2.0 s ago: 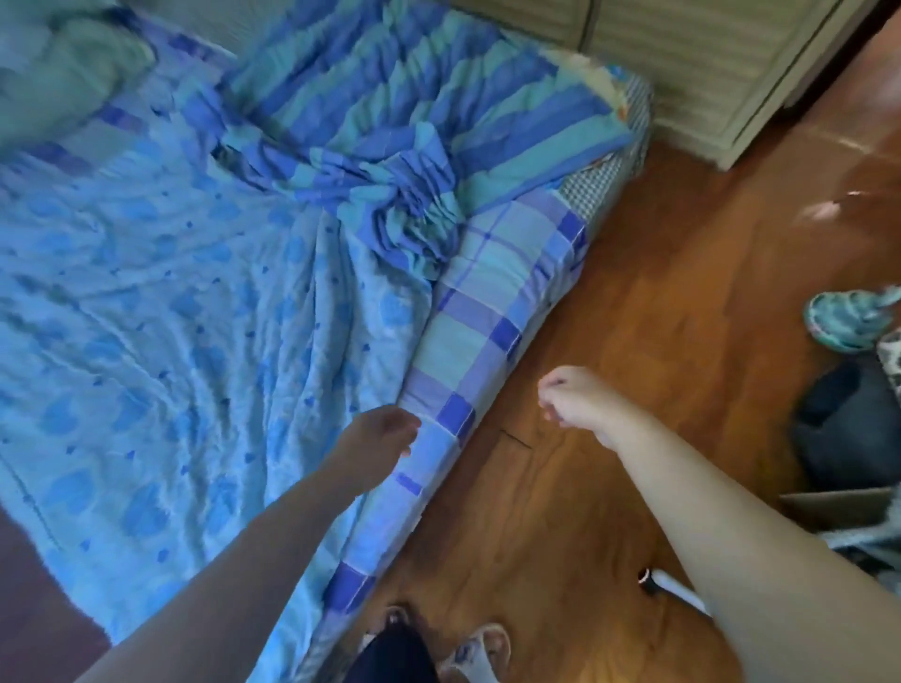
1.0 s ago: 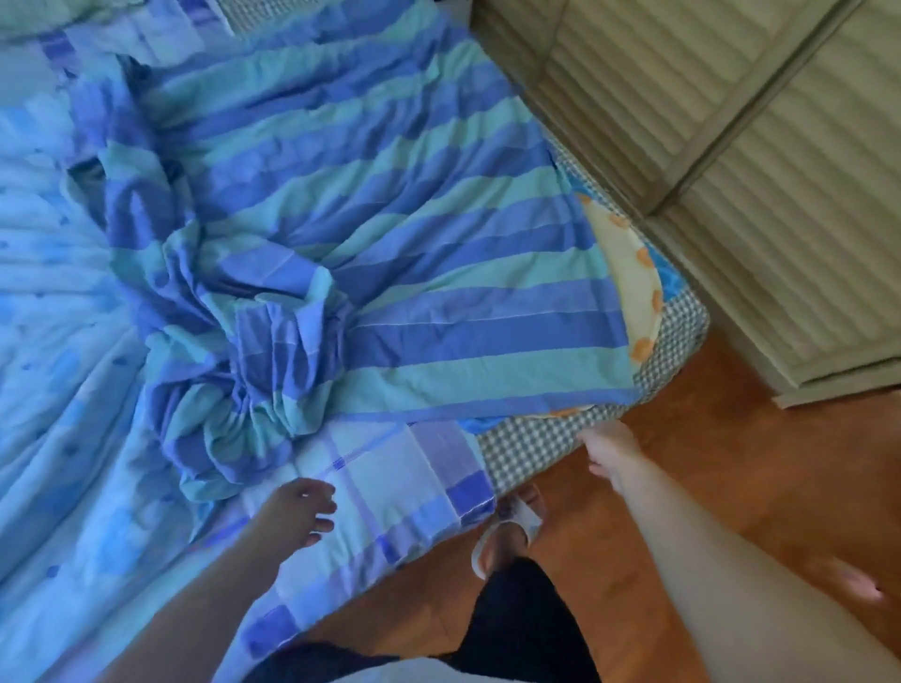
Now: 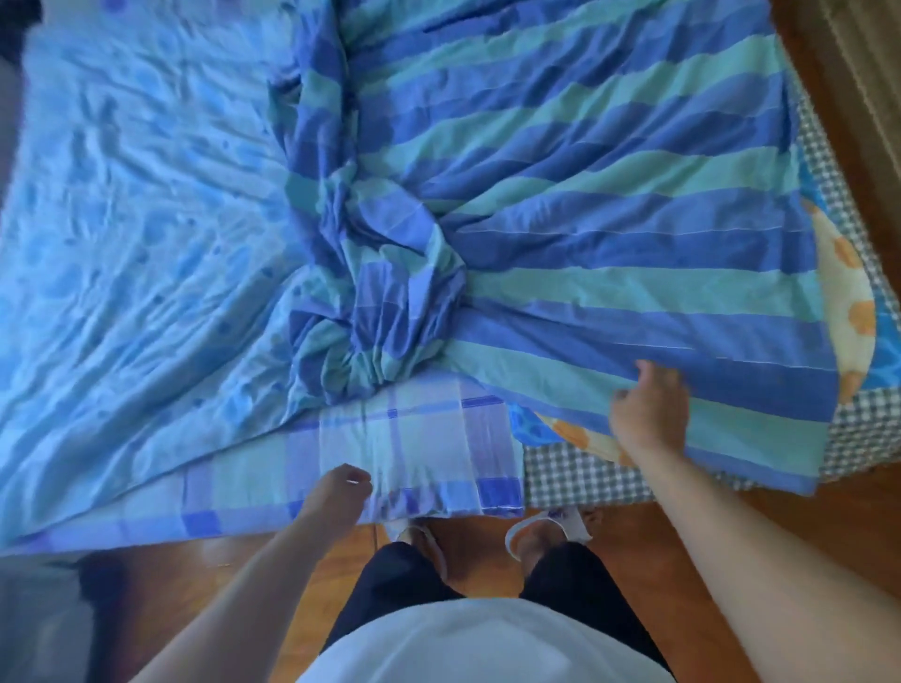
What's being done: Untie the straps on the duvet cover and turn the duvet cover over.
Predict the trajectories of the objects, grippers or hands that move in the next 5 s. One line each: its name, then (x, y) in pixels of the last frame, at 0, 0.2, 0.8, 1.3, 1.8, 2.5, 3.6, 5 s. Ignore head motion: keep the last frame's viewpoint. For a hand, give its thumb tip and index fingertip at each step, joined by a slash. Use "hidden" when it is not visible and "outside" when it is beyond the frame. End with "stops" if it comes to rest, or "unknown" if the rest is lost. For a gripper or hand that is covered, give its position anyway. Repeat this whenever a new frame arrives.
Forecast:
blue and green striped duvet cover: (549, 232) (549, 232) (523, 225) (538, 195) (543, 206) (538, 197) (558, 193) (576, 200)
light blue heart-print duvet: (148, 253) (148, 253) (148, 253) (156, 258) (145, 247) (114, 252) (266, 295) (348, 299)
left hand: (354, 487)/(358, 482) (301, 461)/(301, 460) (370, 340)/(385, 333) (348, 333)/(347, 295) (319, 329)/(318, 318) (308, 333)/(309, 303) (430, 394)/(413, 350) (516, 350)/(508, 319)
right hand: (636, 395)/(654, 374) (447, 383)/(458, 367) (385, 365)/(375, 351) (380, 317)/(374, 319) (363, 313)/(385, 301) (402, 321)/(419, 309) (613, 366)/(641, 371) (552, 296)/(575, 287)

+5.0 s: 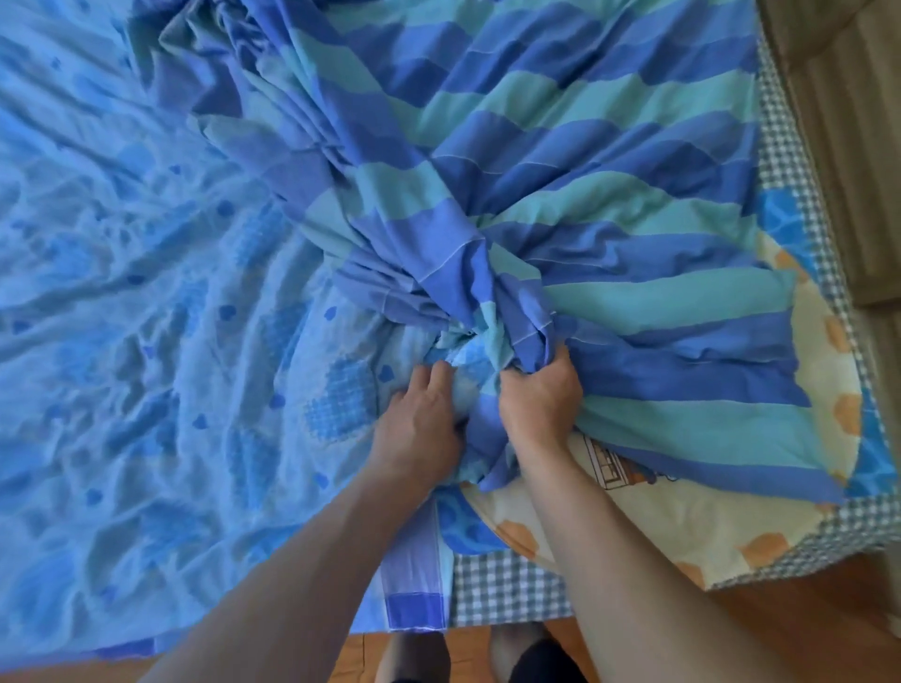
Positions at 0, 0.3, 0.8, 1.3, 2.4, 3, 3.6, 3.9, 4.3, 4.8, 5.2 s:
blue and green striped duvet cover: (535, 218) (526, 212) (510, 132) (494, 147) (519, 71) (484, 107) (478, 88) (516, 93) (522, 99) stops
light blue heart-print duvet: (183, 352) (165, 333) (60, 235) (144, 300) (83, 197) (151, 282) (117, 298) (129, 321) (270, 371) (326, 369) (377, 391)
left hand: (454, 424)/(447, 379) (420, 418)/(423, 397) (279, 410)/(289, 373) (417, 423)/(399, 377) (419, 360)/(423, 331) (462, 448)/(454, 365) (488, 485)/(533, 414) (483, 606)/(551, 513) (630, 532)/(641, 474) (372, 631)/(412, 559) (491, 561)/(503, 534)
right hand: (510, 356)/(539, 345) (485, 370)/(534, 347) (609, 308)/(617, 285) (549, 342)/(564, 301) (592, 284)/(626, 249) (575, 293)/(603, 233) (588, 294)/(592, 286) (648, 205)/(662, 195) (623, 420)/(641, 415) (838, 439)/(843, 437) (844, 505)/(850, 462)

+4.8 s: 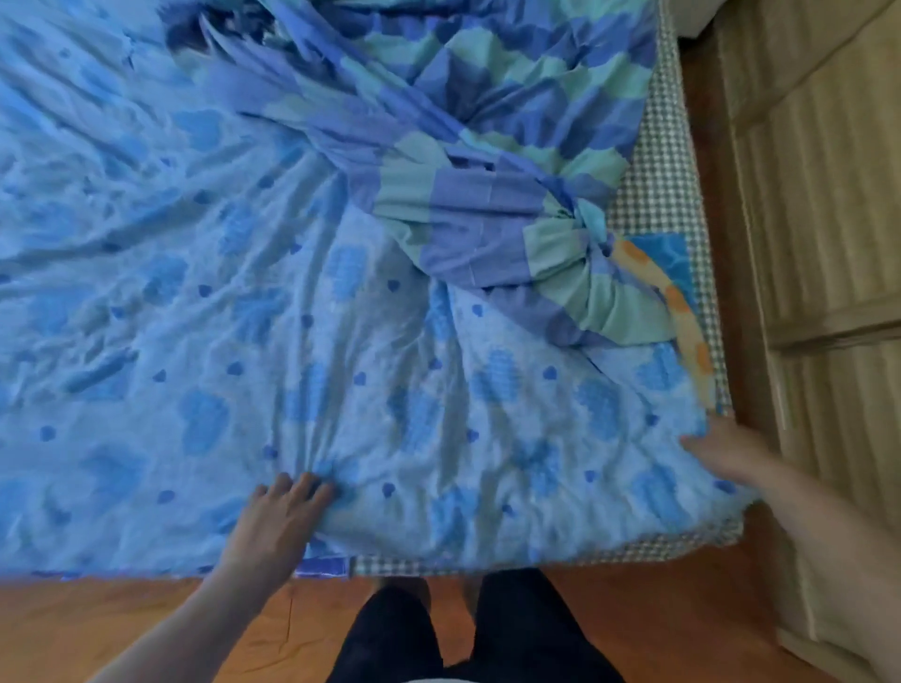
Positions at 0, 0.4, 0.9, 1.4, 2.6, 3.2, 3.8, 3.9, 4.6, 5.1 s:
blue and green striped duvet cover: (479, 148) (479, 148) (479, 148) (479, 148) (479, 148) (368, 125) (343, 121) (350, 111) (466, 59) (494, 53)
light blue heart-print duvet: (260, 338) (304, 362) (62, 201) (62, 201) (62, 201) (62, 201) (62, 201) (62, 201) outside outside
left hand: (272, 561)/(317, 507) (379, 509)/(396, 491) outside outside (620, 23)/(616, 18) (362, 86)/(305, 95) (352, 115)/(305, 132) (351, 115)/(305, 129) (453, 53)/(453, 76) outside
right hand: (681, 438)/(688, 439) (682, 494)/(697, 462) outside outside outside outside outside/(247, 2) outside outside outside

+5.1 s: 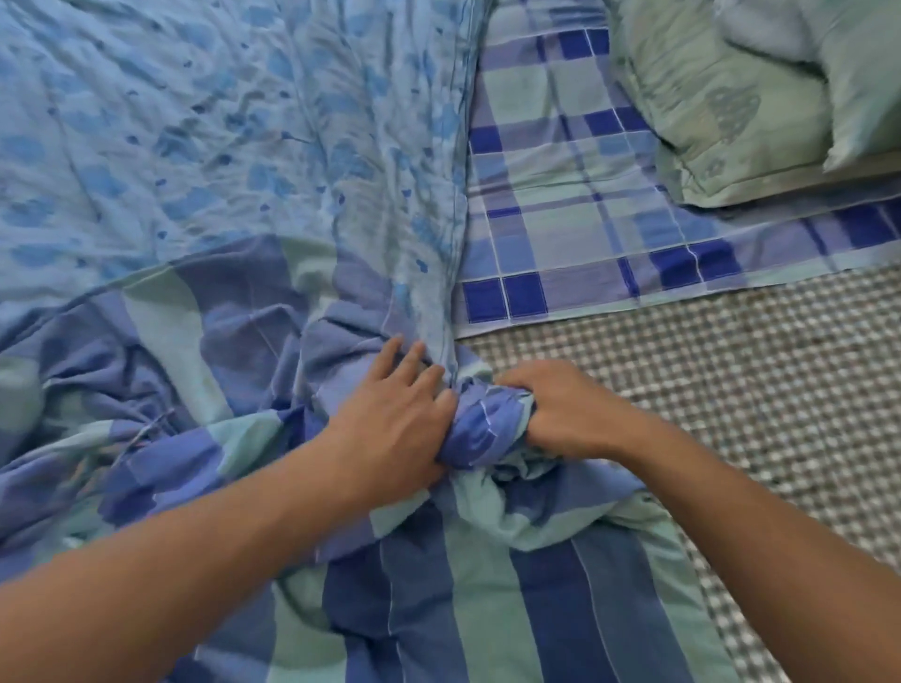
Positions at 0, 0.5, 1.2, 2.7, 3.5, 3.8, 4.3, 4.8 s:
blue and green striped duvet cover: (366, 486) (393, 504) (418, 537) (317, 642) outside outside outside outside
light blue heart-print duvet: (225, 134) (254, 161) (281, 167) (151, 233) outside outside outside outside
left hand: (436, 452)/(431, 399) (429, 377)/(418, 394) (419, 398)/(430, 401) (383, 566)/(393, 492) outside (81, 627)/(114, 501) outside outside
right hand: (510, 412)/(520, 414) (531, 420)/(520, 418) (491, 438)/(504, 449) (466, 587)/(498, 557) outside outside outside/(456, 627) outside/(474, 638)

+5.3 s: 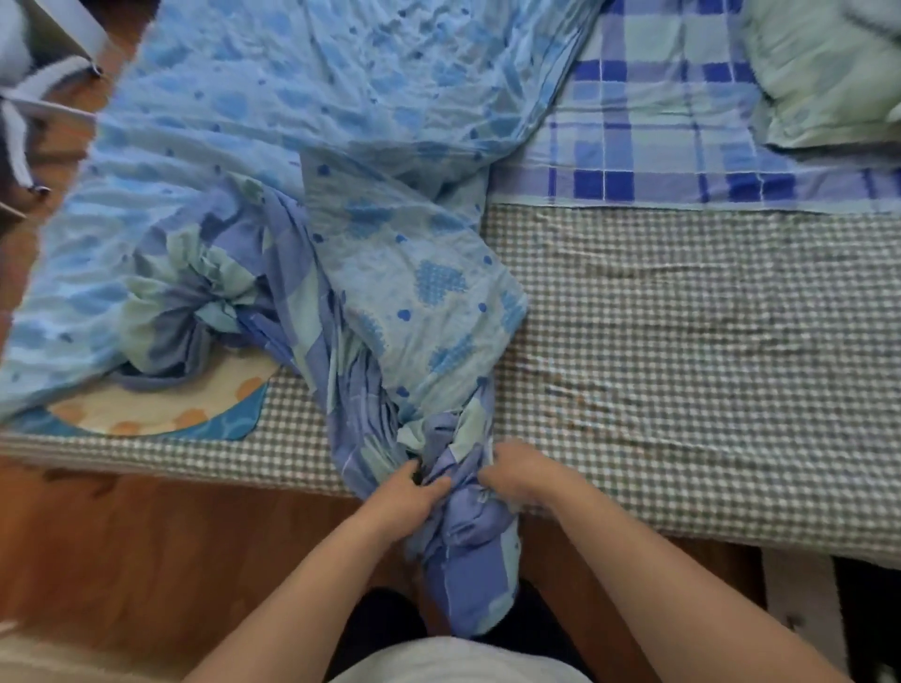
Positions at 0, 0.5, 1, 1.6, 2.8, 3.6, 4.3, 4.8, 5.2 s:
blue and green striped duvet cover: (331, 366) (332, 349) (332, 349) (371, 321) (403, 339) (383, 373) (303, 443) (344, 450) (338, 451)
light blue heart-print duvet: (324, 127) (323, 120) (333, 135) (466, 182) (412, 87) (346, 226) stops
left hand: (452, 471)/(427, 458) (310, 437)/(312, 430) (250, 345)/(261, 341) (416, 386)/(436, 350) (530, 420)/(518, 353) (308, 345)/(307, 314) (218, 299)/(224, 275) (212, 435)/(233, 415) (223, 397)/(219, 385)
right hand: (479, 463)/(489, 471) (417, 339)/(425, 335) (551, 459)/(579, 458) (666, 430)/(650, 428) (748, 209)/(713, 204) (591, 364)/(617, 344) (271, 497)/(270, 506) (410, 454)/(477, 447) (435, 469)/(488, 495)

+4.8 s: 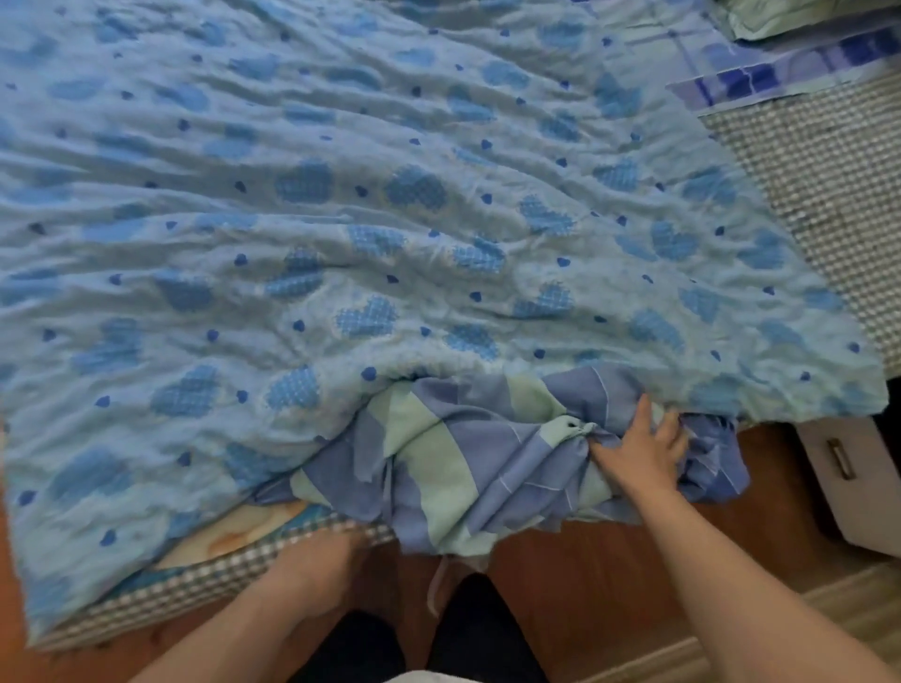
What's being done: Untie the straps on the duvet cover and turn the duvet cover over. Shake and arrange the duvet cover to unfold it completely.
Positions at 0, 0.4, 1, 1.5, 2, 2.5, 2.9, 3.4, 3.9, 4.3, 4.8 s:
blue and green striped duvet cover: (493, 458) (493, 461) (596, 569) outside hidden hidden hidden hidden hidden outside outside
left hand: (351, 505)/(355, 473) (365, 456)/(339, 446) (509, 568)/(497, 551) outside unknown
right hand: (585, 432)/(645, 399) (589, 438)/(644, 442) (747, 592)/(777, 577) outside unknown

